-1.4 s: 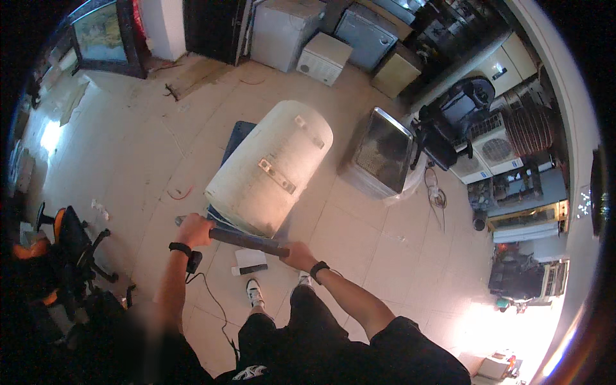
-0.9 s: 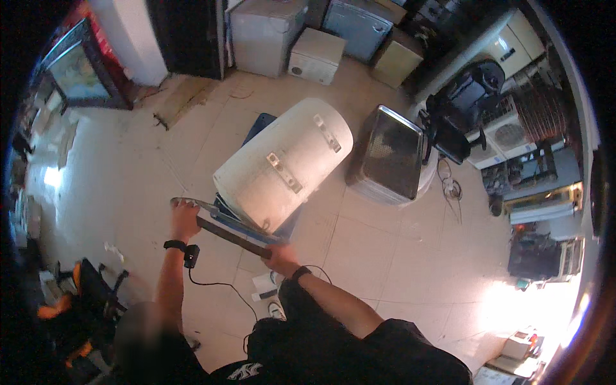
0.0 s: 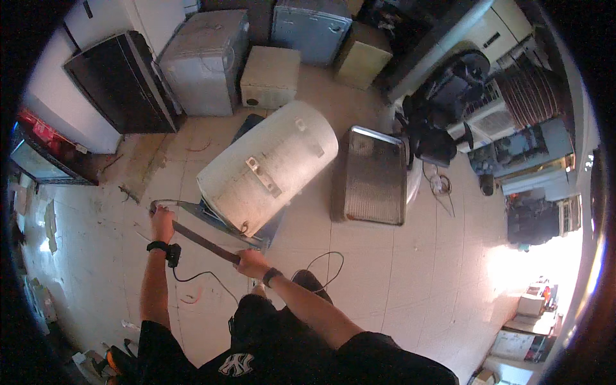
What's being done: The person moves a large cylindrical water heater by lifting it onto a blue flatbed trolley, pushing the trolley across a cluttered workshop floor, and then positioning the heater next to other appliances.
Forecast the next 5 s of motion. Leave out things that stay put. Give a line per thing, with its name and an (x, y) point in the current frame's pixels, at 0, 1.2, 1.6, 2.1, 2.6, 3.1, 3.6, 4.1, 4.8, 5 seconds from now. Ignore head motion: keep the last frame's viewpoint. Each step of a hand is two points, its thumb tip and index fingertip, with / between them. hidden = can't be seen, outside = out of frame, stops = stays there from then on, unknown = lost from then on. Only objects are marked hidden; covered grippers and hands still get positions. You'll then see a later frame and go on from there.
white cylindrical water heater: (268, 168) (276, 138) (273, 130) (271, 127) (269, 133) (269, 142) (270, 138) (274, 141) stops
blue flatbed trolley: (247, 188) (257, 163) (253, 151) stops
left hand: (167, 227)/(168, 222) (205, 213)/(197, 219) (238, 172)/(231, 165) (261, 161)/(256, 156) (257, 156)/(257, 163) (264, 171)/(257, 173) (264, 170)/(260, 173) (265, 169)/(262, 173) (270, 178)/(266, 180) (271, 182)/(268, 186)
right hand: (234, 265)/(236, 260) (353, 186)/(354, 188) (322, 137)/(321, 138) (310, 123)/(304, 119) (302, 126)/(304, 125) (316, 132)/(314, 130) (317, 129)/(317, 127) (314, 138)/(313, 137) (324, 129)/(320, 132) (320, 133)/(319, 133)

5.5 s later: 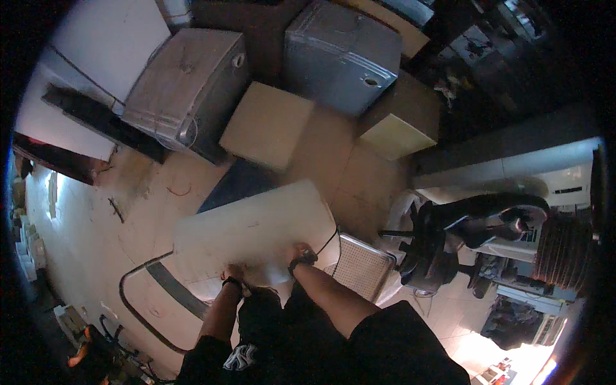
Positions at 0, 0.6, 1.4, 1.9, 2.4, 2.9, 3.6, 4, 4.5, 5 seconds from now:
white cylindrical water heater: (255, 234) (281, 218) (295, 198) (324, 180) (343, 179) (355, 186) (352, 171) (349, 171) (351, 170) (359, 169)
left hand: (237, 272)/(233, 274) (242, 254)/(237, 254) (263, 226)/(257, 226) (286, 206)/(278, 203) (318, 195)/(314, 191) (324, 189)/(324, 185) (334, 179)/(329, 173) (322, 180)/(316, 175) (344, 174)/(339, 171) (351, 155)/(350, 154)
right hand: (292, 256)/(295, 253) (308, 247)/(310, 246) (333, 217)/(332, 218) (377, 201)/(373, 200) (364, 222)/(364, 224) (366, 232)/(367, 235) (369, 211)/(370, 213) (368, 210)/(369, 211) (376, 206)/(377, 204) (390, 220)/(384, 223)

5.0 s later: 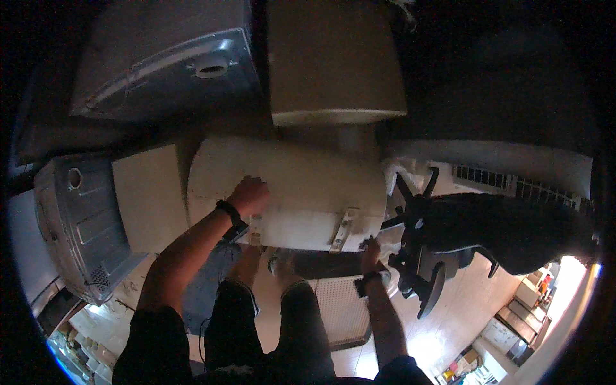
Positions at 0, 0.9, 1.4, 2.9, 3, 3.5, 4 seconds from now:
white cylindrical water heater: (287, 194) (280, 195) (281, 188) (263, 204) stops
white power cord: hidden hidden hidden (173, 259) (176, 261) (180, 271) (165, 315)
left hand: (256, 205)/(254, 203) (203, 196)/(195, 180) (207, 195)/(198, 180) (217, 336)/(216, 333) (224, 336)/(223, 334) (179, 279)/(174, 271) (181, 319)/(183, 313)
right hand: (362, 232)/(357, 236) (348, 246)/(337, 245) (355, 221)/(346, 228) (213, 264)/(214, 259) (219, 258)/(217, 259) (223, 275)/(225, 275) (196, 290)/(193, 282)

